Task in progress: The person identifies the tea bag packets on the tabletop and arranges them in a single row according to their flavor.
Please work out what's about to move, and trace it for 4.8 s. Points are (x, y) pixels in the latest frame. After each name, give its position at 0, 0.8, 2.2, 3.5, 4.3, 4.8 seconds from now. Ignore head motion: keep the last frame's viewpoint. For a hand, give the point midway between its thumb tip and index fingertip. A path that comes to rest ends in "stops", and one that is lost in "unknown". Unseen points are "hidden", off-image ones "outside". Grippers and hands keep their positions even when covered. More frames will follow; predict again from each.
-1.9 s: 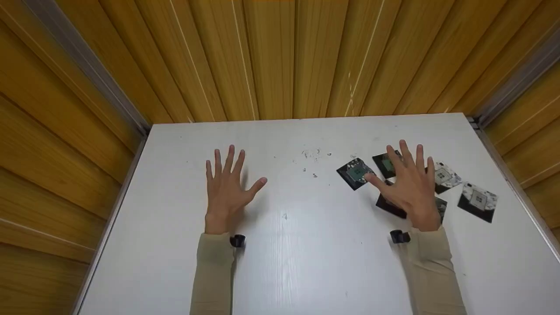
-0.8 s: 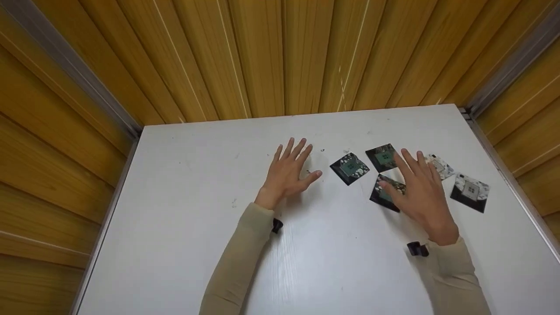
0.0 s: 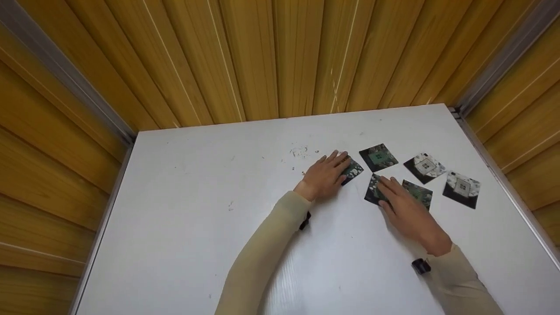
dark green tea bag packet: (347, 169) (344, 170) (228, 203) (190, 212) stops
dark green tea bag packet: (382, 191) (382, 191) (380, 189) (377, 190) (352, 191) (330, 191)
left hand: (353, 170) (352, 175) (239, 204) (200, 214) stops
right hand: (383, 195) (383, 198) (381, 197) (378, 197) (353, 198) (331, 198)

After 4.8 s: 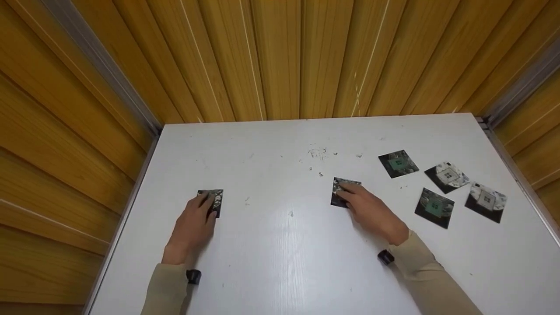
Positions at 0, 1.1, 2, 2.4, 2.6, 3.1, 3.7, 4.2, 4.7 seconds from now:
dark green tea bag packet: (347, 193) (278, 202) (240, 203) stops
right hand: (348, 200) (278, 209) (239, 211) (239, 209) (246, 206) (282, 198) (360, 190) (412, 190) (432, 204)

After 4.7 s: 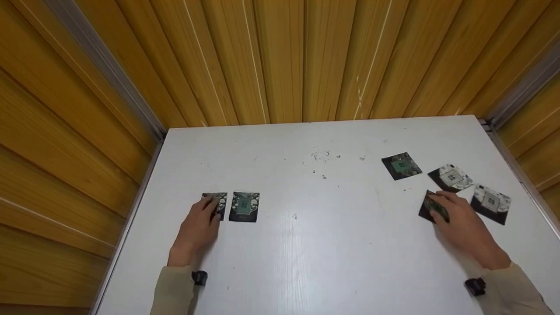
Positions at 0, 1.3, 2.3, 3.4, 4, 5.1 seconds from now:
dark green tea bag packet: (437, 209) (414, 207) (366, 202) (298, 207) (276, 206) (274, 207)
right hand: (436, 206) (413, 211) (363, 206) (295, 211) (273, 210) (298, 186)

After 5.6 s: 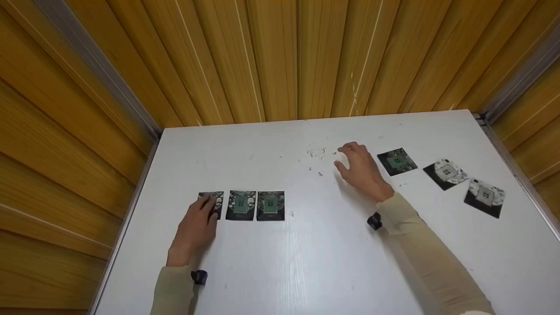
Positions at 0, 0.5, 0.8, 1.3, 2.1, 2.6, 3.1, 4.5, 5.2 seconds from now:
dark green tea bag packet: (397, 161) (397, 161) (397, 162) (396, 161) (388, 162) (371, 166) (355, 174) (303, 202) (300, 205)
right hand: (341, 159) (383, 156) (394, 158) (394, 160) (386, 163) (371, 168) (355, 179) (301, 208) (298, 210)

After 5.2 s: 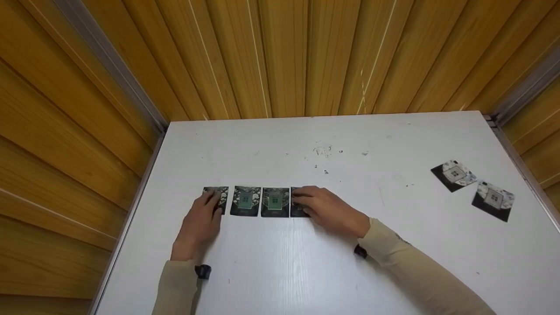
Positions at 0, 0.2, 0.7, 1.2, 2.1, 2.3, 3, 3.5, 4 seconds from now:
white and black tea bag packet: (453, 175) (453, 175) (453, 175) (453, 175) (453, 175) (453, 176) (451, 175) (443, 178) (426, 181)
right hand: (303, 208) (305, 206) (332, 187) (382, 168) (442, 168) (448, 170) (451, 173) (441, 176) (425, 183)

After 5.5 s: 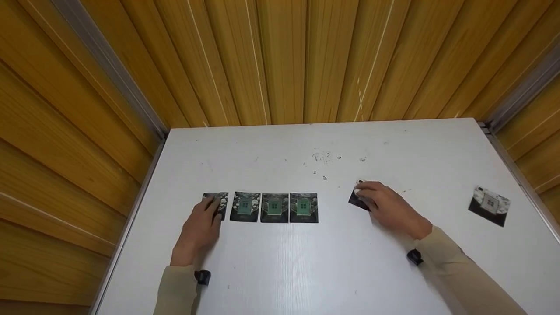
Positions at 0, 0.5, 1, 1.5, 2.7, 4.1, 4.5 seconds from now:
white and black tea bag packet: (366, 196) (348, 199) (336, 205) stops
right hand: (366, 202) (348, 207) (335, 213) (332, 215) (408, 186) (487, 205) (475, 206)

